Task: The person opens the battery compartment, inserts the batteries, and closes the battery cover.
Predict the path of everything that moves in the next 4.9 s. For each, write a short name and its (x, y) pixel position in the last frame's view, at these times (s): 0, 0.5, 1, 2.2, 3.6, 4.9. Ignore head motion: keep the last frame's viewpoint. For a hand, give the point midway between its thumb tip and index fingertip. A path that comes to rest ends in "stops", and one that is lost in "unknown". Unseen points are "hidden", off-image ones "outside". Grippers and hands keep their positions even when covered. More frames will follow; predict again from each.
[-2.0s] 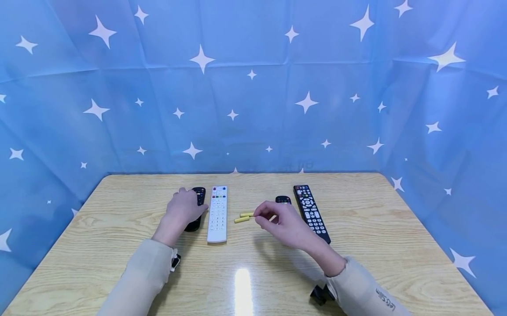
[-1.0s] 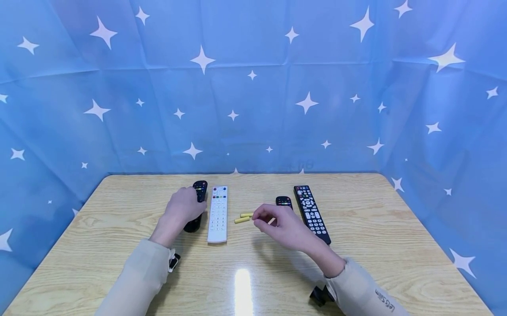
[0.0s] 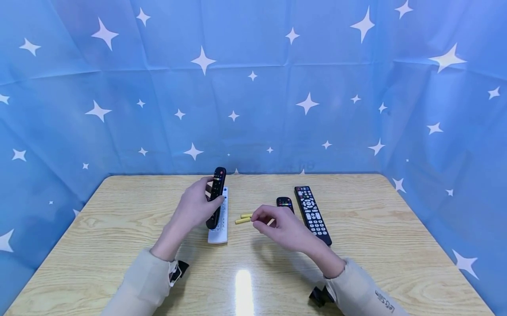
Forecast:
black rounded remote control: (216, 198) (227, 198) (237, 202) (240, 199) (246, 201) (244, 200)
left hand: (224, 186) (233, 188) (242, 191) (242, 186) stops
right hand: (259, 224) (256, 224) (252, 218) (251, 213) (256, 214) (255, 210)

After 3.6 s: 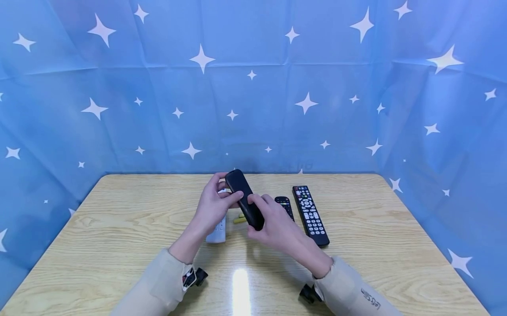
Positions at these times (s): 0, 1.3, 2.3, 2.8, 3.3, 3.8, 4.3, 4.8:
black rounded remote control: (245, 200) (243, 199) (228, 192) (224, 192) stops
black battery cover: (254, 218) (253, 215) (259, 221) (255, 231) (255, 233) (258, 236) stops
left hand: (245, 184) (241, 185) (226, 178) (223, 177) stops
right hand: (254, 214) (253, 210) (258, 220) (256, 232) (256, 236) (253, 219) (256, 218) (258, 220)

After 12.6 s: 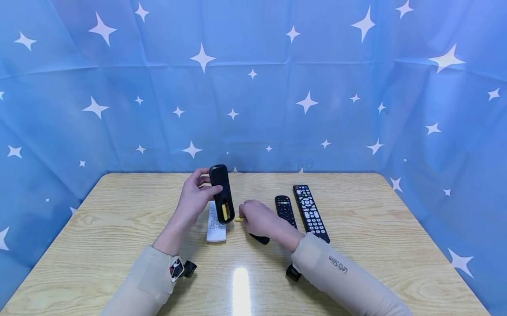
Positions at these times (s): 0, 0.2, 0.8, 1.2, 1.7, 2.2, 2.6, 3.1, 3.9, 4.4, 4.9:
black rounded remote control: (222, 194) (222, 194) (223, 194) (223, 195) (224, 196) (226, 198) (229, 198) (231, 201) stops
yellow battery: (224, 212) (224, 212) (226, 212) (226, 214) (227, 214) (229, 215) (233, 216) (235, 218) (237, 219) stops
yellow battery: (239, 219) (241, 219) (245, 214) (246, 211) (247, 209) (248, 207) (245, 208) (241, 213) (241, 216) stops
left hand: (224, 179) (224, 179) (224, 179) (226, 180) (227, 181) (228, 182) (230, 183) (233, 185) (236, 185) stops
right hand: (250, 221) (251, 220) (247, 214) (249, 212) (252, 211) (253, 210) (250, 209) (246, 210) stops

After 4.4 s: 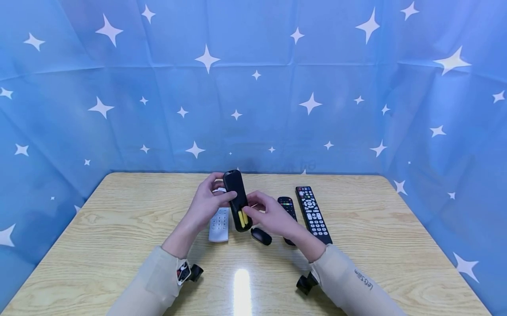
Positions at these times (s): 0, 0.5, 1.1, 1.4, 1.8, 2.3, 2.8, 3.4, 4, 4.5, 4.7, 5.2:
black battery cover: (261, 236) (261, 236) (261, 236) (261, 236) (261, 236) (261, 236) (261, 236) (260, 236) (260, 238) (257, 234) (257, 231) (254, 223)
right hand: (249, 205) (248, 208) (249, 208) (247, 211) (246, 213) (247, 215) (258, 213) (261, 232) (261, 234) (262, 228) (262, 225) (261, 218)

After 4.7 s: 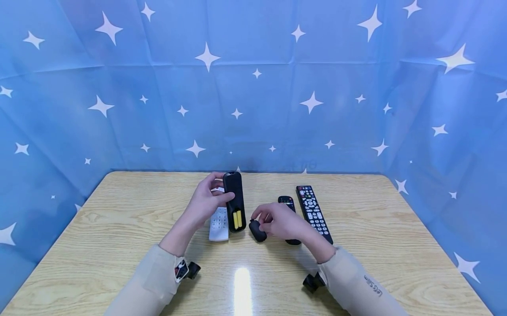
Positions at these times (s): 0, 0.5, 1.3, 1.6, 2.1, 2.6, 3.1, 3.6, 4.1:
black battery cover: (257, 231) (254, 223) (246, 219) stops
right hand: (262, 224) (261, 217) (255, 215) (254, 217) (254, 218) (254, 217) (253, 212) stops

